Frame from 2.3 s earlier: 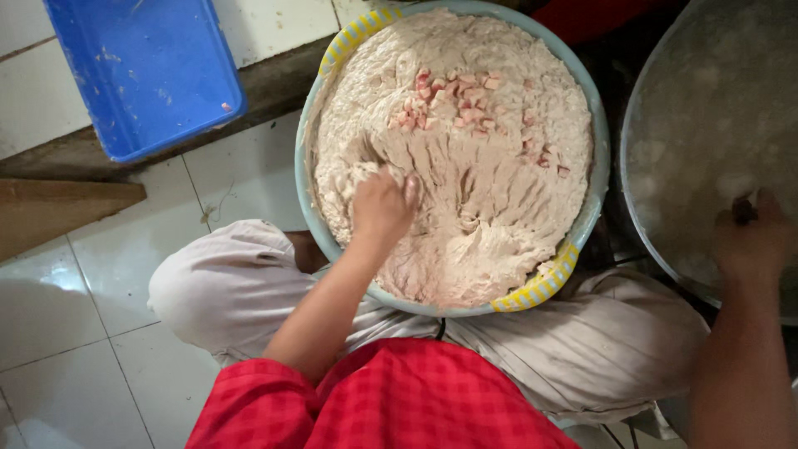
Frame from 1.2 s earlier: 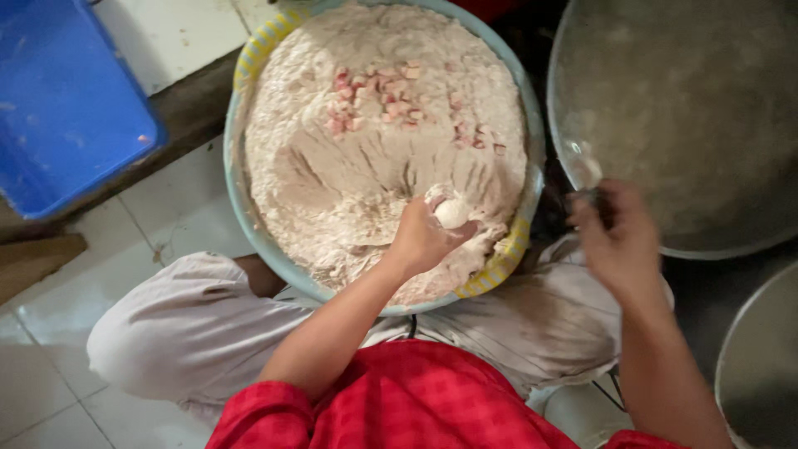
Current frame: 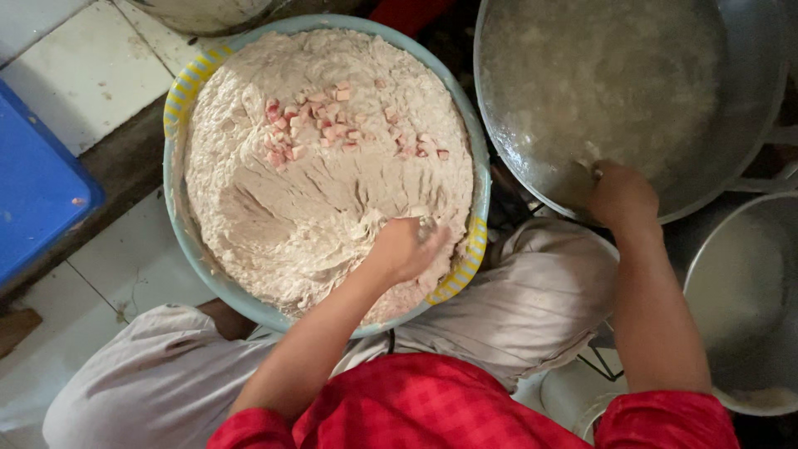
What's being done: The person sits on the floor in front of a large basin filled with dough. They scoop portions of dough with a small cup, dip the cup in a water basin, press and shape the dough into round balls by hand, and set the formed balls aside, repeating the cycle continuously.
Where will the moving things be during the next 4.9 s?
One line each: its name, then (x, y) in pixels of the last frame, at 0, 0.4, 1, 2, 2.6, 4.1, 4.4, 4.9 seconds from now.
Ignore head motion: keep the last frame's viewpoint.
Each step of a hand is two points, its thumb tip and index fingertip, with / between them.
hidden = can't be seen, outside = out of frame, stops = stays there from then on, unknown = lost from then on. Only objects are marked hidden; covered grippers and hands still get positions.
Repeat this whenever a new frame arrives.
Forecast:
small metal scoop with dark handle: (594, 167) (576, 154) (455, 242) (611, 151) (456, 230) (566, 167) (479, 216) (453, 238)
pale dough ball: hidden (414, 206) (437, 232) hidden hidden hidden hidden hidden
pale dough ball: hidden hidden hidden hidden hidden (413, 207) (429, 222) (436, 229)
left hand: (447, 232)/(424, 233) (442, 211)/(435, 206) (447, 252)/(430, 227) (439, 218)/(416, 227) (445, 230)/(433, 221) (436, 210)/(435, 210) (452, 227)/(434, 211) (440, 239)/(413, 217)
right hand: (592, 179)/(594, 165) (567, 176)/(575, 159) (462, 254)/(447, 218) (606, 152)/(613, 136) (464, 245)/(463, 207) (558, 180)/(577, 165) (484, 229)/(483, 208) (457, 245)/(440, 220)

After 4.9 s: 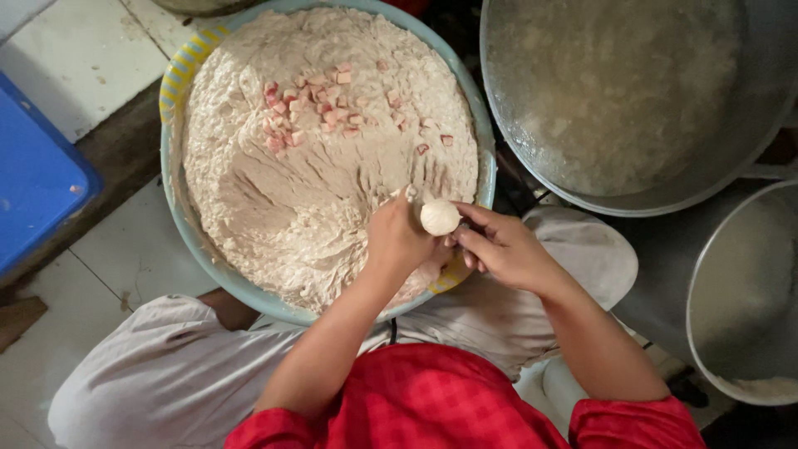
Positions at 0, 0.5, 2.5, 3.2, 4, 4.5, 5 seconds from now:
small metal scoop with dark handle: (456, 226) (553, 179) hidden hidden (469, 199) (525, 155) (599, 157)
pale dough ball: (439, 217) (545, 151) hidden hidden hidden hidden hidden
pale dough ball: hidden hidden hidden hidden (431, 204) (415, 198) (419, 197)
left hand: (443, 227)/(416, 205) (433, 235)/(413, 238) (302, 222)/(290, 215) (398, 208)/(376, 219) (444, 213)/(435, 197) (427, 239)/(407, 214) (445, 203)/(424, 210)
right hand: (461, 233)/(443, 207) (557, 173)/(540, 161) unknown

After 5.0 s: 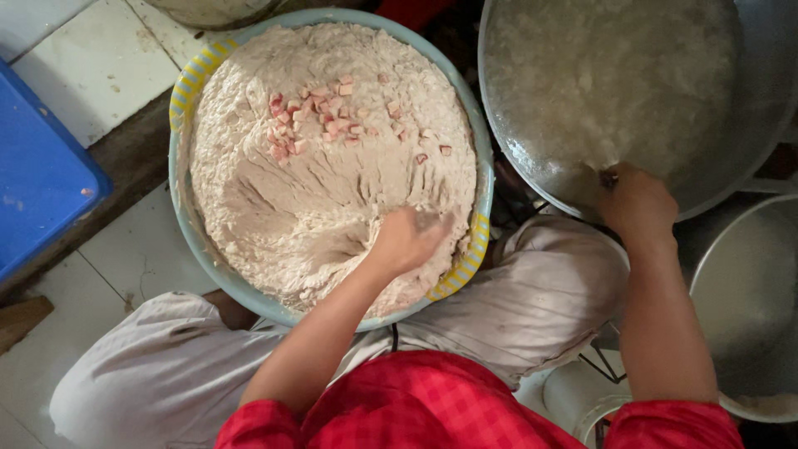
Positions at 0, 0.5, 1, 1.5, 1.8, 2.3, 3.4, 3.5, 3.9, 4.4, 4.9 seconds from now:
small metal scoop with dark handle: (605, 176) (527, 188) (461, 236) (486, 214) (523, 190) (565, 145) (565, 169) (570, 164) (568, 141) (479, 214) (496, 195)
pale dough ball: (420, 214) (424, 213) (442, 228) (470, 200) (510, 167) hidden hidden hidden hidden hidden hidden
pale dough ball: hidden hidden hidden hidden hidden (428, 206) (556, 141) (563, 135) hidden hidden hidden
pale dough ball: hidden hidden hidden hidden hidden hidden hidden hidden hidden (444, 215) (481, 184)
left hand: (447, 220)/(426, 226) (453, 215)/(444, 202) (451, 242)/(442, 228) (445, 208)/(421, 207) (441, 207)/(426, 182) (452, 205)/(437, 203) (471, 178)/(456, 163) (471, 176)/(460, 161) (456, 195)/(442, 216) (465, 223)/(446, 208) (446, 233)/(425, 207)
right hand: (599, 183)/(607, 172) (528, 206)/(531, 189) (465, 248)/(456, 207) (490, 223)/(474, 191) (531, 187)/(513, 166) (556, 165)/(562, 138) (569, 164)/(553, 149) (576, 159)/(563, 145) (566, 147)/(569, 124) (483, 232)/(481, 198) (501, 202)/(493, 175)

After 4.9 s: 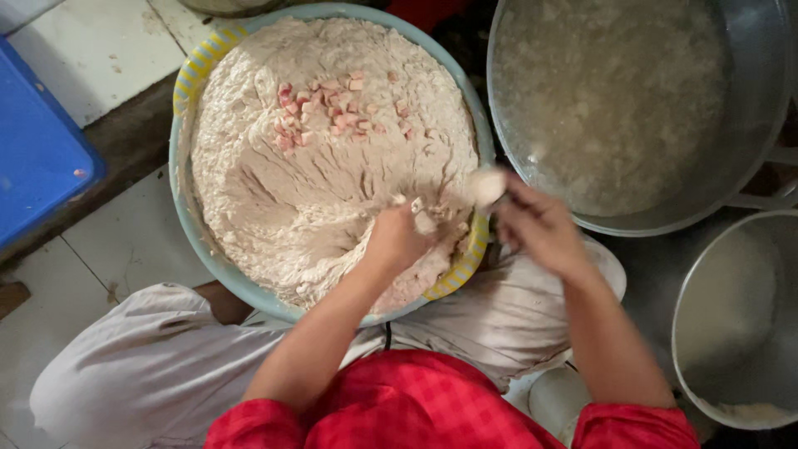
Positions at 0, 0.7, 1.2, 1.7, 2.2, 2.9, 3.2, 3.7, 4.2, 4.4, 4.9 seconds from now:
small metal scoop with dark handle: (497, 197) (576, 126) (453, 228) (575, 165) (607, 177) (468, 233) (476, 230) (607, 168) (544, 180) (512, 198) (456, 228)
pale dough ball: hidden hidden hidden hidden (432, 213) (446, 225) (460, 220) hidden hidden hidden hidden
pale dough ball: hidden hidden hidden hidden hidden hidden hidden hidden (421, 211) (420, 210) (436, 219)
left hand: (447, 232)/(426, 206) (447, 195)/(435, 206) (433, 227)/(423, 218) (453, 252)/(436, 238) (455, 222)/(444, 209) (456, 239)/(451, 232) (446, 230)/(425, 205) (399, 162)/(386, 153) (442, 219)/(431, 212) (446, 213)/(441, 211) (447, 229)/(436, 220)
right hand: (503, 204)/(495, 177) (559, 142)/(572, 125) (455, 236)/(450, 204) (563, 174)/(578, 166) (599, 183)/(611, 171) (470, 246)/(469, 204) (483, 238)/(471, 209) (596, 177)/(605, 153) (540, 193)/(553, 174) (509, 215)/(517, 197) (461, 243)/(455, 203)

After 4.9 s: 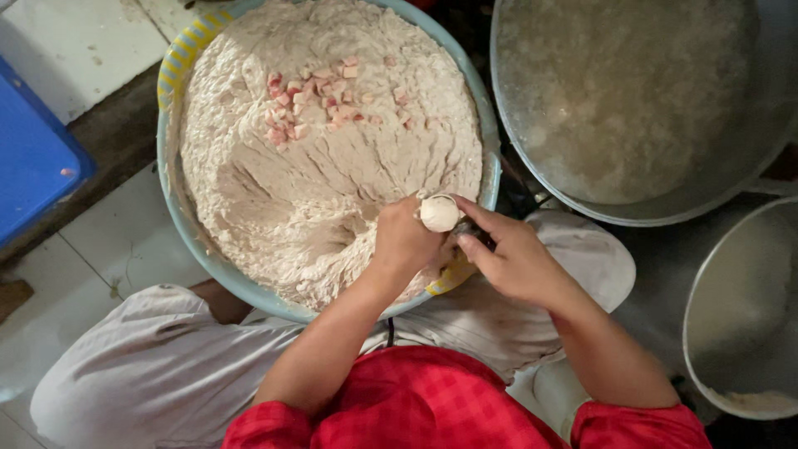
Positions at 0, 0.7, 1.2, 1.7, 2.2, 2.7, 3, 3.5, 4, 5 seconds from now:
small metal scoop with dark handle: (458, 223) (549, 110) (566, 90) (463, 205) (484, 195) (555, 139) (583, 122) (466, 218) (613, 138) (488, 205)
pale dough ball: (438, 213) (541, 81) hidden hidden hidden hidden hidden hidden hidden hidden
pale dough ball: hidden hidden (418, 190) (434, 201) (467, 183) (544, 116) hidden hidden hidden hidden
pale dough ball: hidden hidden hidden hidden hidden hidden (416, 195) (448, 208) (606, 119) hidden
left hand: (448, 223)/(437, 214) (401, 149)/(381, 139) (438, 196)/(426, 190) (444, 205)/(440, 203) (429, 214)/(417, 205) (427, 208)/(409, 199) (440, 195)/(428, 202) (453, 216)/(447, 208) (443, 186)/(418, 182) (450, 212)/(434, 206)
right hand: (464, 239)/(457, 198) (545, 103)/(536, 84) (557, 106)/(573, 86) (470, 225)/(468, 181) (490, 209)/(479, 170) (557, 147)/(553, 114) (574, 138)/(580, 114) (473, 232)/(466, 191) (599, 153)/(609, 122) (500, 217)/(494, 198)

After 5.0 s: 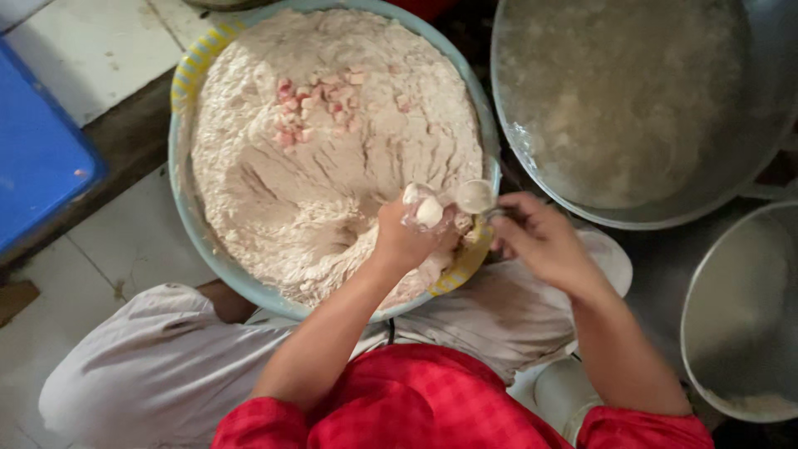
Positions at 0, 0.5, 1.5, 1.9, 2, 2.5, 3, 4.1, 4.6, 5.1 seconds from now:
small metal scoop with dark handle: (489, 207) (471, 229) (580, 167) (480, 219) (481, 222) (599, 161) (579, 165) (601, 161) (598, 169) (538, 188)
pale dough ball: (428, 212) (454, 214) hidden hidden hidden hidden hidden hidden hidden hidden
pale dough ball: hidden hidden (443, 202) (462, 208) (463, 210) (584, 146) hidden hidden hidden hidden
pale dough ball: hidden hidden hidden hidden hidden hidden (439, 196) (589, 144) hidden hidden
left hand: (451, 213)/(436, 208) (457, 231)/(435, 199) (459, 194)/(451, 206) (463, 215)/(455, 208) (463, 221)/(450, 207) (428, 177)/(403, 174) (459, 205)/(444, 196) (462, 188)/(437, 184) (455, 183)/(438, 189) (460, 201)/(461, 203)
right hand: (500, 219)/(494, 200) (481, 228)/(464, 209) (578, 182)/(583, 166) (485, 231)/(477, 199) (485, 232)/(472, 205) (593, 173)/(599, 145) (575, 178)/(586, 163) (590, 171)/(597, 146) (594, 181)/(610, 161) (537, 205)/(546, 188)

